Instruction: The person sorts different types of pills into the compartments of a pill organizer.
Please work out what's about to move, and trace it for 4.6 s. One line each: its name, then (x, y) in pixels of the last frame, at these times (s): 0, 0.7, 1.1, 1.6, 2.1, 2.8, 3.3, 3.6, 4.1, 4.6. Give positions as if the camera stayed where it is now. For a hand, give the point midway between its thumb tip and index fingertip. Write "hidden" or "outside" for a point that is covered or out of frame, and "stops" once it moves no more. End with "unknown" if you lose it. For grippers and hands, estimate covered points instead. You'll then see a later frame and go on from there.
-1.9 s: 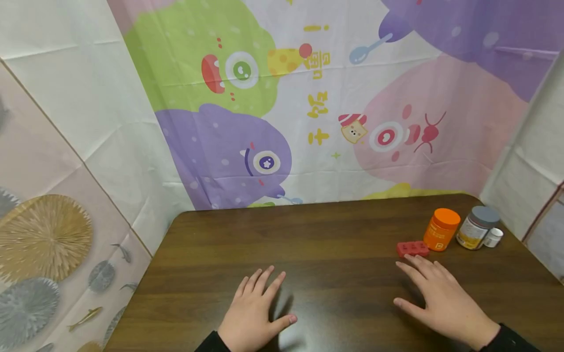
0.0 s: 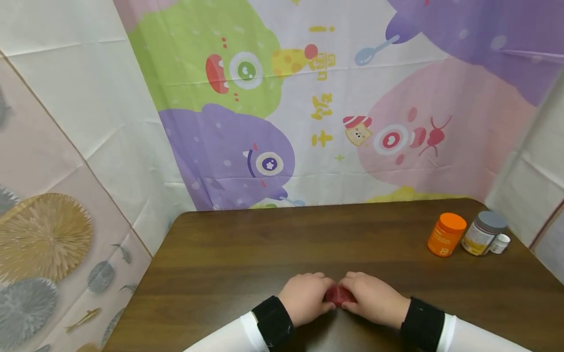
red pill organizer: (337, 295) (337, 294) (338, 295) (338, 292) (346, 293) (326, 324) stops
orange pill bottle: (445, 238) (445, 238) (445, 238) (445, 238) (445, 238) (445, 238) (438, 241) (434, 245) (388, 307) (335, 324)
orange bottle cap: (453, 222) (453, 222) (453, 222) (453, 222) (453, 222) (453, 222) (443, 224) (440, 229) (395, 289) (337, 311)
left hand: (330, 292) (325, 295) (326, 278) (323, 277) (326, 270) (306, 287) (301, 291) unknown
right hand: (334, 293) (332, 296) (332, 297) (332, 296) (331, 294) (420, 219) (426, 219) (421, 223) (372, 277) (319, 300)

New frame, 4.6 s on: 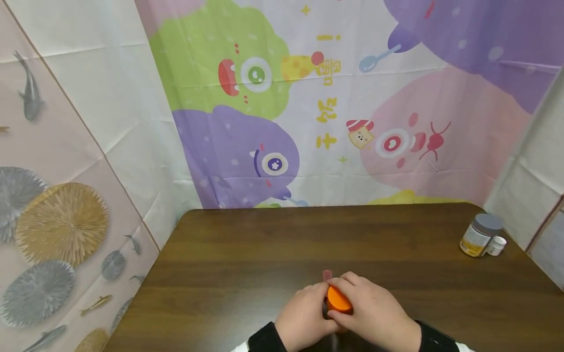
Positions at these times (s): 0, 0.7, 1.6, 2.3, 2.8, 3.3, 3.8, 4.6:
orange bottle cap: (339, 298) (337, 295) (337, 294) (336, 296) (338, 294) (338, 293) (337, 296) (384, 291)
right hand: (321, 292) (324, 291) (320, 291) (321, 290) (321, 290) (321, 290) (324, 292) (375, 290)

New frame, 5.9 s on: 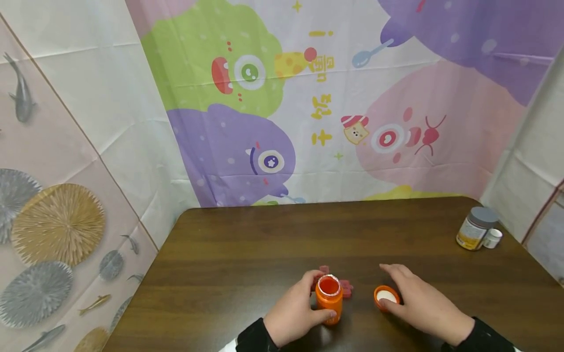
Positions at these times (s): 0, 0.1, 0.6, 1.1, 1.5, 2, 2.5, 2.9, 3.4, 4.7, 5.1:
orange pill bottle: (330, 300) (324, 296) (309, 279) (310, 280) (311, 280) (313, 277) (316, 277) (316, 276) (318, 276) (313, 276) (311, 278)
left hand: (326, 287) (322, 285) (310, 273) (308, 275) (308, 274) (309, 271) (310, 269) (311, 269) (312, 269) (307, 267) (306, 271)

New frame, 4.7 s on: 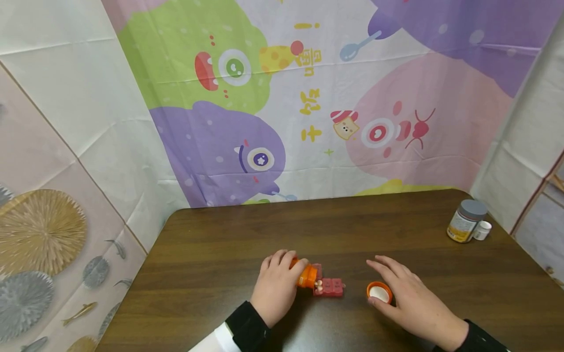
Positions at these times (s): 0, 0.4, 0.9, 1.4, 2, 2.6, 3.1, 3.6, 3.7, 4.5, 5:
orange pill bottle: (305, 275) (303, 277) (313, 293) (334, 314) (335, 315) (334, 317) stops
orange bottle cap: (379, 293) (379, 293) (378, 295) (377, 296) (372, 294) (347, 289) (335, 298) (335, 303) stops
left hand: (298, 266) (297, 270) (311, 286) (333, 305) (333, 307) (332, 307) (332, 305) (333, 306) (333, 306) (335, 304) (337, 303)
right hand: (361, 275) (359, 278) (360, 285) (360, 289) (356, 287) (341, 291) (334, 304) (323, 302) (321, 300) (321, 301) (317, 295)

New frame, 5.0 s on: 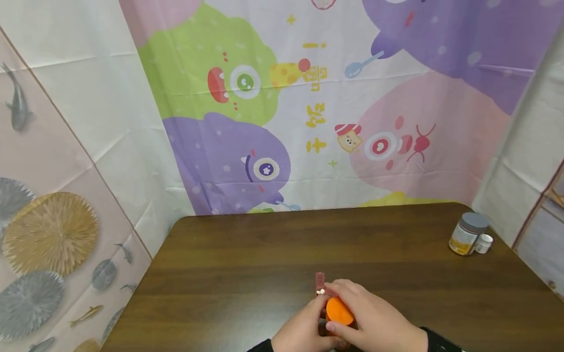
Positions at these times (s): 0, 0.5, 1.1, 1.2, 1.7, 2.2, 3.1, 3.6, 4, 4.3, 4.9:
orange pill bottle: (337, 329) (337, 329) (335, 331) (337, 331) (336, 329) (336, 329) (337, 330) (337, 331) (356, 324) (400, 283) (433, 244)
orange bottle cap: (340, 311) (339, 312) (339, 315) (339, 312) (336, 311) (339, 313) (339, 315) (339, 317) (362, 305) (408, 268) (439, 228)
left hand: (341, 311) (340, 311) (339, 310) (338, 312) (342, 308) (341, 310) (340, 311) (339, 308) (328, 306) (314, 300) (308, 298)
right hand: (321, 301) (321, 307) (323, 308) (322, 307) (322, 312) (320, 303) (321, 309) (323, 309) (344, 301) (388, 263) (420, 226)

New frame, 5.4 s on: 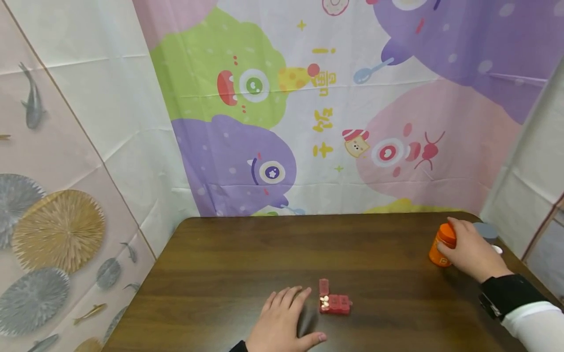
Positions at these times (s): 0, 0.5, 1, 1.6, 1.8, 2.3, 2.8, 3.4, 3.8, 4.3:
red pill organizer: (335, 303) (335, 303) (353, 299) (346, 295) (347, 296) (347, 297) (345, 296) stops
left hand: (313, 303) (321, 289) (327, 286) (325, 289) (326, 295) (328, 301) stops
right hand: (431, 229) (384, 268) (332, 298) stops

